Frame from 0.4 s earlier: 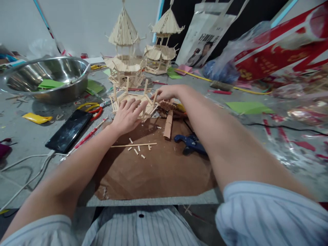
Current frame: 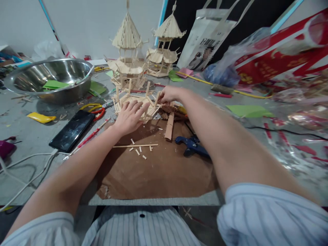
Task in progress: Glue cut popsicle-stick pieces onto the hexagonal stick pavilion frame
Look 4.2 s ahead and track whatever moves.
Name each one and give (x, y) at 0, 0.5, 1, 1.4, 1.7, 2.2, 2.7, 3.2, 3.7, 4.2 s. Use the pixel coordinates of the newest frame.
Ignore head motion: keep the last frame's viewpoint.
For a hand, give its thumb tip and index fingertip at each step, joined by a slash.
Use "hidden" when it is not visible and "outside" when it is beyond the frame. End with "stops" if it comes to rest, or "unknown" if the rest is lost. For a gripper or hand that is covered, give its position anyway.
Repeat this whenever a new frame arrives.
left hand: (144, 121)/(148, 104) (143, 120)/(149, 104) (143, 121)/(149, 103) (143, 120)/(148, 103) (141, 121)/(148, 103) (143, 120)/(148, 103) (144, 121)/(148, 103) (145, 123)/(150, 103) (158, 116)/(159, 105) (148, 102)/(148, 108)
right hand: (158, 106)/(156, 105) (172, 80)/(174, 81) (166, 99)/(163, 98) (151, 111)/(150, 117) (148, 108)/(149, 123) (148, 116)/(155, 125) (269, 83)/(235, 105) (223, 84)/(202, 102) (168, 90)/(141, 106) (207, 65)/(164, 83)

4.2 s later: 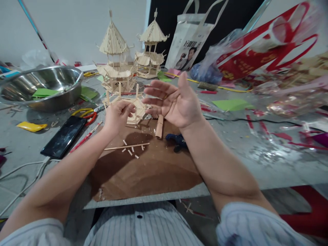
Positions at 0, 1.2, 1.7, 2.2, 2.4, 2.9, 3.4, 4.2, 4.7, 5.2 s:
hexagonal stick pavilion frame: (131, 107) (131, 107) (131, 107) (131, 107) (131, 107) (131, 107) (131, 107) (125, 108) stops
left hand: (135, 104)/(136, 110) (150, 129)/(156, 121) (142, 110)/(164, 109) (138, 97)/(153, 100) (133, 99)/(134, 98) (162, 125)/(165, 116) (196, 199)/(230, 219) (138, 142)/(139, 130) (129, 138)/(126, 133) (125, 136)/(121, 133)
right hand: (180, 69)/(146, 86) (139, 111)/(135, 88) (127, 122)/(129, 90) (146, 98)/(144, 86) (151, 95)/(151, 91) (158, 66)/(133, 75) (185, 64)/(181, 62) (143, 101)/(145, 104) (144, 104)/(147, 108) (140, 106)/(143, 109)

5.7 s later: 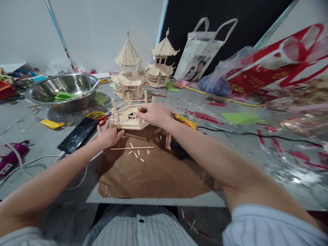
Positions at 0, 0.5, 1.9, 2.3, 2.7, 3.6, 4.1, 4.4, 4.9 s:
hexagonal stick pavilion frame: (133, 115) (132, 110) (133, 95) (133, 93) (133, 93) (133, 93) (134, 92) (135, 96) (130, 117)
left hand: (123, 130)/(119, 131) (117, 124)/(113, 121) (128, 107)/(127, 90) (130, 104)/(124, 98) (130, 105)/(124, 98) (132, 106)/(125, 99) (138, 104)/(131, 97) (138, 110)/(132, 103) (127, 131)/(129, 124)
right hand: (136, 114)/(141, 117) (130, 100)/(137, 106) (132, 106)/(127, 109) (140, 103)/(146, 113) (230, 70)/(226, 84) (181, 74)/(185, 93) (114, 118)/(118, 121) (117, 122)/(119, 123) (175, 104)/(174, 107)

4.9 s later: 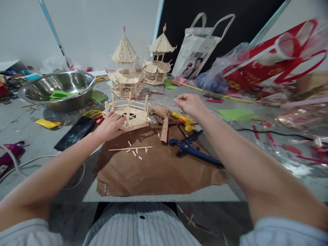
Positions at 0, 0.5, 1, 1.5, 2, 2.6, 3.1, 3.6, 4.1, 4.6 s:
hexagonal stick pavilion frame: (128, 115) (128, 117) (130, 119) (134, 120) stops
long thin wooden stick: (130, 148) (130, 148) (130, 148) (130, 148) (130, 148) (130, 148) (138, 148) (141, 133) (139, 131) (139, 128)
left hand: (125, 130)/(126, 122) (115, 133)/(124, 123) (125, 125)/(122, 127) (116, 117)/(113, 120) (112, 116)/(115, 111) (126, 137)/(125, 138) (129, 149)/(127, 148) (127, 136)/(126, 136) (127, 131)/(129, 132) (125, 128)/(124, 121)
right hand: (172, 102)/(172, 105) (157, 111)/(155, 112) (145, 118)/(144, 118) (129, 127)/(128, 128) (150, 127)/(150, 123) (150, 143)/(149, 144) (151, 148)/(152, 149) (160, 134)/(161, 135) (153, 132)/(152, 132) (154, 130)/(155, 129)

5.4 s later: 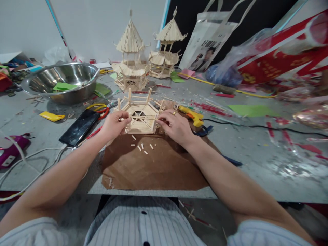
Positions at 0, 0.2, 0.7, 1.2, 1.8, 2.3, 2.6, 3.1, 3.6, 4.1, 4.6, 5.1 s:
long thin wooden stick: (142, 118) (143, 119) (142, 119) (142, 120) (142, 119) (142, 119) (142, 119) (142, 119) (142, 119) (142, 119) (150, 125) (151, 131)
left hand: (132, 120)/(131, 119) (133, 119)/(131, 119) (133, 119)/(131, 120) (131, 122)/(129, 122) (132, 120)/(128, 123) (132, 121)/(128, 124) (132, 121)/(128, 124) (131, 121)/(128, 123) (131, 121)/(129, 123) (132, 123)/(128, 123) (143, 131)/(144, 125) (144, 134)/(140, 138)
right hand: (158, 121)/(157, 121) (158, 120)/(158, 120) (158, 120)/(157, 122) (157, 122)/(158, 123) (157, 121)/(158, 123) (158, 122)/(158, 123) (158, 122)/(158, 123) (158, 121)/(157, 123) (158, 121)/(158, 123) (157, 121)/(158, 122) (159, 127)/(158, 129) (154, 134)/(151, 134)

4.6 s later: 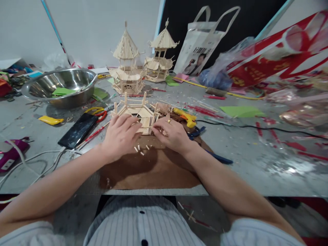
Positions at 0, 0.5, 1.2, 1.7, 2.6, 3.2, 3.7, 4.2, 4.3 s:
long thin wooden stick: (144, 127) (144, 133) (147, 131) (143, 124) (146, 128) (146, 127) (145, 124) (143, 119) (142, 119)
yellow hot glue gun: (186, 116) (186, 116) (186, 116) (190, 109) (197, 97) (202, 93) (197, 95) (178, 106) (178, 107)
brown folded paper umbrella: (165, 110) (165, 110) (165, 110) (165, 110) (176, 106) (180, 111) stops
left hand: (139, 133)/(140, 127) (140, 135)/(137, 140) (135, 135)/(132, 139) (133, 131)/(131, 136) (135, 133)/(133, 140) (135, 132)/(133, 138) (134, 130)/(133, 136) (133, 128)/(132, 132) (133, 128)/(132, 132)
right hand: (154, 129)/(153, 130) (149, 136)/(147, 135) (141, 141)/(137, 130) (181, 107)/(176, 111) (197, 114)/(199, 108) (203, 104)/(202, 110) (199, 108)/(199, 112) (181, 119)/(183, 116) (180, 120)/(182, 116)

